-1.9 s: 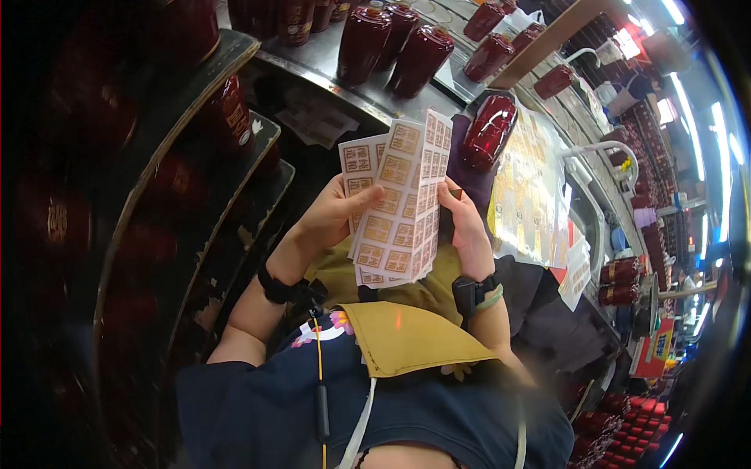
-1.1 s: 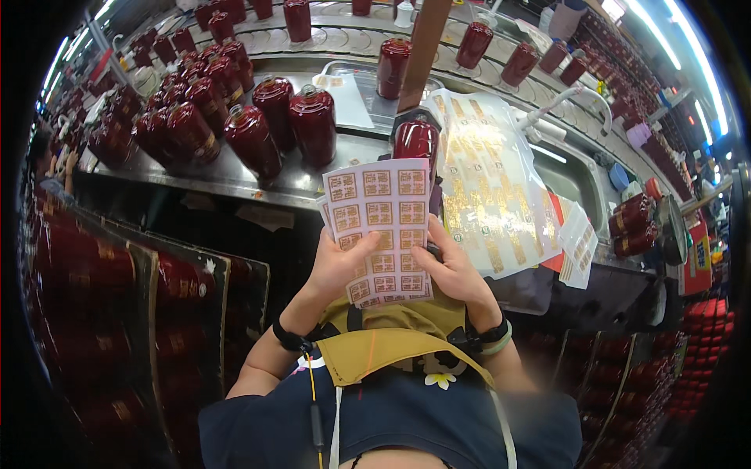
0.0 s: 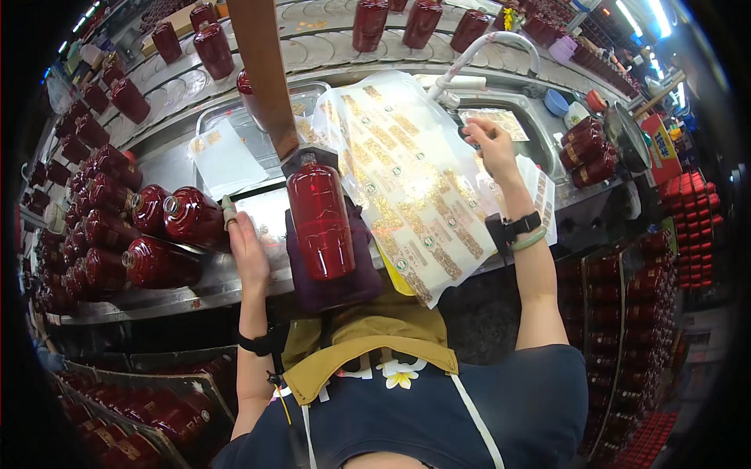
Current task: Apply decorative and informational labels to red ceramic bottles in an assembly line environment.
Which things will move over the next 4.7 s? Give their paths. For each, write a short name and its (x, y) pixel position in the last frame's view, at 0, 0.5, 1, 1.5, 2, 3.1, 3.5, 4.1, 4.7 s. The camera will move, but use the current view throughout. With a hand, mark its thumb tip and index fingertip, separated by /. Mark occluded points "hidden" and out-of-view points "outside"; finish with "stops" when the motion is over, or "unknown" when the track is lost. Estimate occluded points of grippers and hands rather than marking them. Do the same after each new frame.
gold character decal: hidden hidden hidden hidden hidden (371, 197) (327, 209) stops
dark green scraper: hidden (428, 167) (420, 199) hidden hidden (421, 176) (392, 175) (359, 173) (363, 185)
left hand: (237, 215)/(228, 201) (256, 162)/(234, 157) (258, 147)/(234, 146) (254, 181)/(259, 175) (260, 198)/(245, 173) (317, 203)/(314, 196) (323, 210)/(302, 185) (330, 217)/(302, 191) (320, 208)/(299, 187)
right hand: (471, 128)/(468, 123) (403, 163)/(396, 157) (394, 194)/(386, 188) (350, 276)/(349, 238) (484, 195)/(489, 185) (380, 183)/(384, 180) (326, 178)/(330, 170) (318, 180)/(327, 172) (326, 184)/(331, 171)

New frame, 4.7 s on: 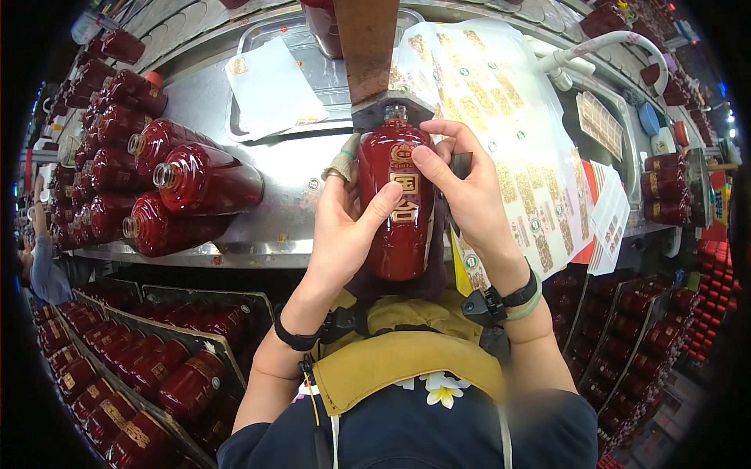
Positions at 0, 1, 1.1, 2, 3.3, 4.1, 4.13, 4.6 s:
dark green scraper: (460, 165) (465, 120) (421, 130) (456, 190) (461, 178) (470, 174) (468, 172) (363, 184)
left hand: (398, 185)/(370, 142) (408, 187)/(374, 142) (409, 187)/(371, 141) (393, 205)/(358, 151) (392, 292)/(370, 180) (429, 223)/(409, 143) (427, 218)/(405, 140) (271, 237)/(328, 154)
right hand: (413, 153)/(418, 132) (462, 125)/(454, 101) (450, 130)/(426, 108) (409, 204)/(431, 135) (453, 174)/(460, 156) (479, 158)/(480, 136) (477, 153)/(478, 131) (392, 190)/(381, 174)

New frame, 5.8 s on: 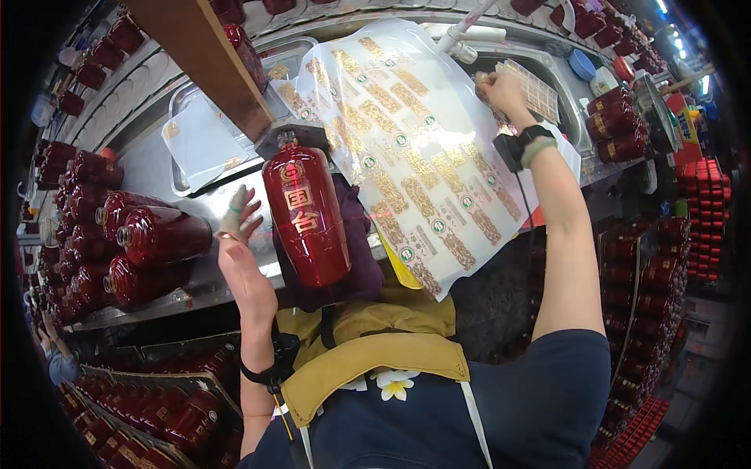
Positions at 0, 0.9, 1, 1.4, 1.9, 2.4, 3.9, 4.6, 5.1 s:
gold band decal with green seal: hidden (385, 165) (384, 179) (345, 213) (317, 259) (322, 235) (321, 233) (319, 235) (315, 237)
dark green scraper: hidden (460, 115) (447, 126) (394, 170) (390, 224) (396, 214) (381, 217) (401, 200) (304, 232)
left hand: (225, 240)/(245, 188) (383, 157)/(371, 132) (380, 178)/(366, 152) (330, 205)/(313, 185) (285, 271)/(274, 243) (288, 245)/(277, 221) (287, 240)/(276, 217) (308, 245)/(268, 195) (322, 243)/(272, 190)
right hand: (478, 87)/(485, 84) (433, 123)/(421, 93) (411, 160)/(390, 138) (370, 200)/(372, 189) (356, 243)/(365, 231) (359, 224)/(371, 220) (345, 222)/(352, 220) (378, 185)/(389, 164) (327, 233)/(293, 217)

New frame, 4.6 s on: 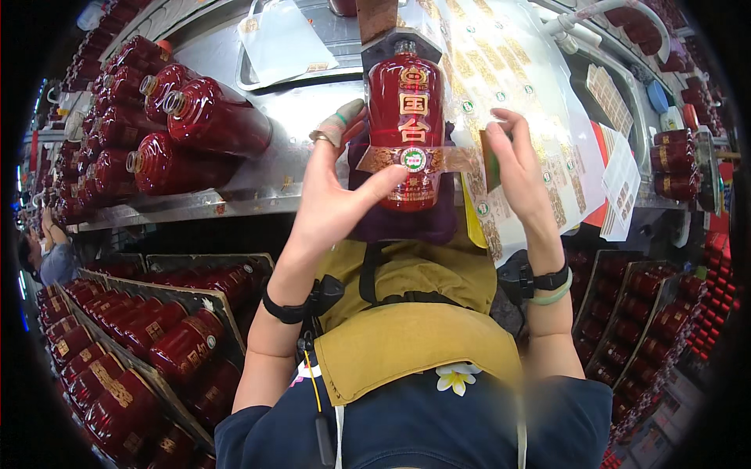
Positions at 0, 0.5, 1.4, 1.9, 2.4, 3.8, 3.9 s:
gold character decal: (413, 104) (415, 101) (411, 100) (410, 100) (411, 101) (378, 104) (374, 105)
dark green scraper: (493, 156) (411, 148) (468, 156) (448, 152) (412, 224) (467, 166) (468, 165)
left hand: (398, 168)/(360, 108) (414, 171)/(370, 102) (397, 166)/(365, 102) (392, 161)/(365, 102) (370, 170)/(361, 116) (401, 202)/(379, 143) (401, 204)/(380, 145)
right hand: (477, 134)/(488, 119) (435, 157)/(406, 127) (424, 176)/(436, 120) (452, 165)/(452, 131) (436, 230)/(433, 219) (424, 169)/(441, 126) (426, 165)/(441, 125)

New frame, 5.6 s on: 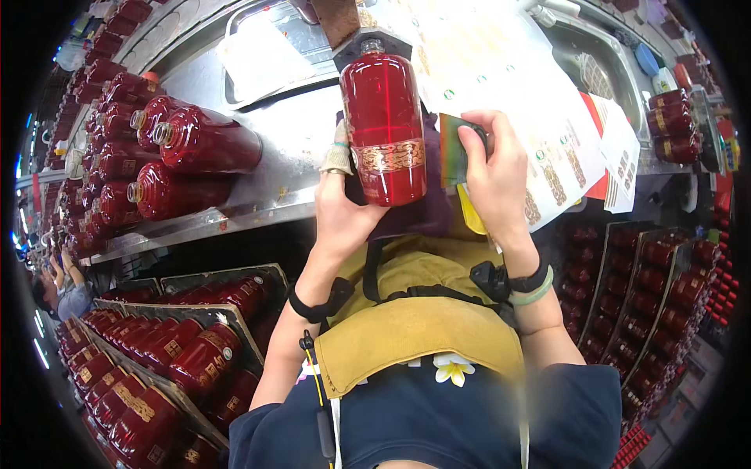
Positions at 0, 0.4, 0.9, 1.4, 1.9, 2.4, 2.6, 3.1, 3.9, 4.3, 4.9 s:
gold character decal: hidden (397, 97) hidden hidden hidden hidden (419, 108) (388, 92) stops
gold band decal with green seal: (387, 157) (401, 149) (405, 151) (394, 154) (407, 148) (384, 151) (390, 150) stops
dark green scraper: (460, 149) (441, 155) (440, 160) (427, 162) (460, 98) (365, 201) (405, 76) (396, 200) (447, 146) stops
left hand: (397, 188)/(339, 125) (392, 187)/(346, 123) (383, 146)/(344, 106) (374, 142)/(358, 112) (412, 199)/(380, 132) (400, 198)/(349, 139) (393, 192)/(348, 134) (385, 189)/(346, 129) (375, 164)/(366, 130) stops
right hand: (463, 127)/(467, 119) (454, 131)/(454, 121) (449, 139)/(449, 130) (430, 137)/(435, 126) (457, 104)/(448, 85) (401, 174)/(380, 160) (420, 100)/(406, 94) (425, 196)/(408, 198) (406, 164)/(427, 137) (408, 173)/(429, 140) (411, 172)/(427, 143)

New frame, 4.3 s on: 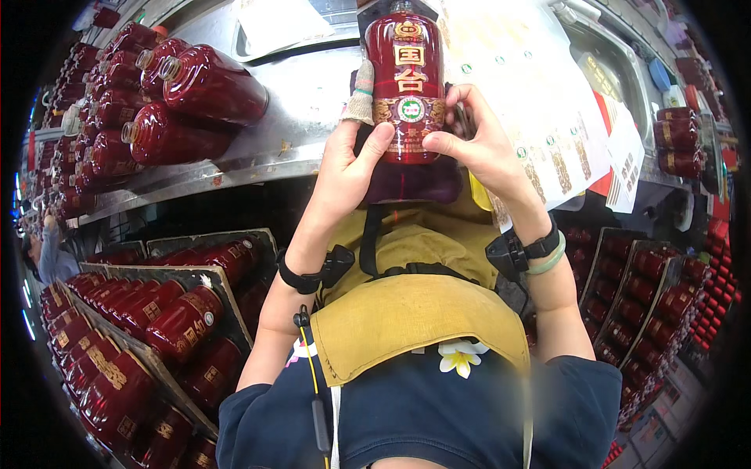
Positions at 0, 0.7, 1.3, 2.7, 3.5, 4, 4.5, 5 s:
gold character decal: (408, 55) (406, 56) (404, 55) (405, 55) (410, 54) (431, 58) (418, 58) (380, 57)
gold band decal with green seal: (411, 110) (407, 110) (405, 110) (406, 111) (411, 109) (430, 113) (388, 114) (385, 112)
dark green scraper: (462, 118) (463, 117) (469, 119) (447, 122) (446, 116) (463, 49) (408, 132) (433, 78)
left hand: (388, 127)/(385, 97) (391, 124)/(384, 94) (434, 120)/(385, 68) (412, 177)/(394, 114) (400, 154)/(366, 102) (403, 161)/(386, 110) (401, 156)/(362, 95) (398, 153)/(360, 93)
right hand: (422, 140)/(446, 111) (424, 140)/(443, 114) (440, 129)/(440, 108) (466, 130)/(466, 113) (446, 170)/(426, 149) (464, 61)/(461, 43) (429, 124)/(416, 112) (440, 108)/(431, 96)

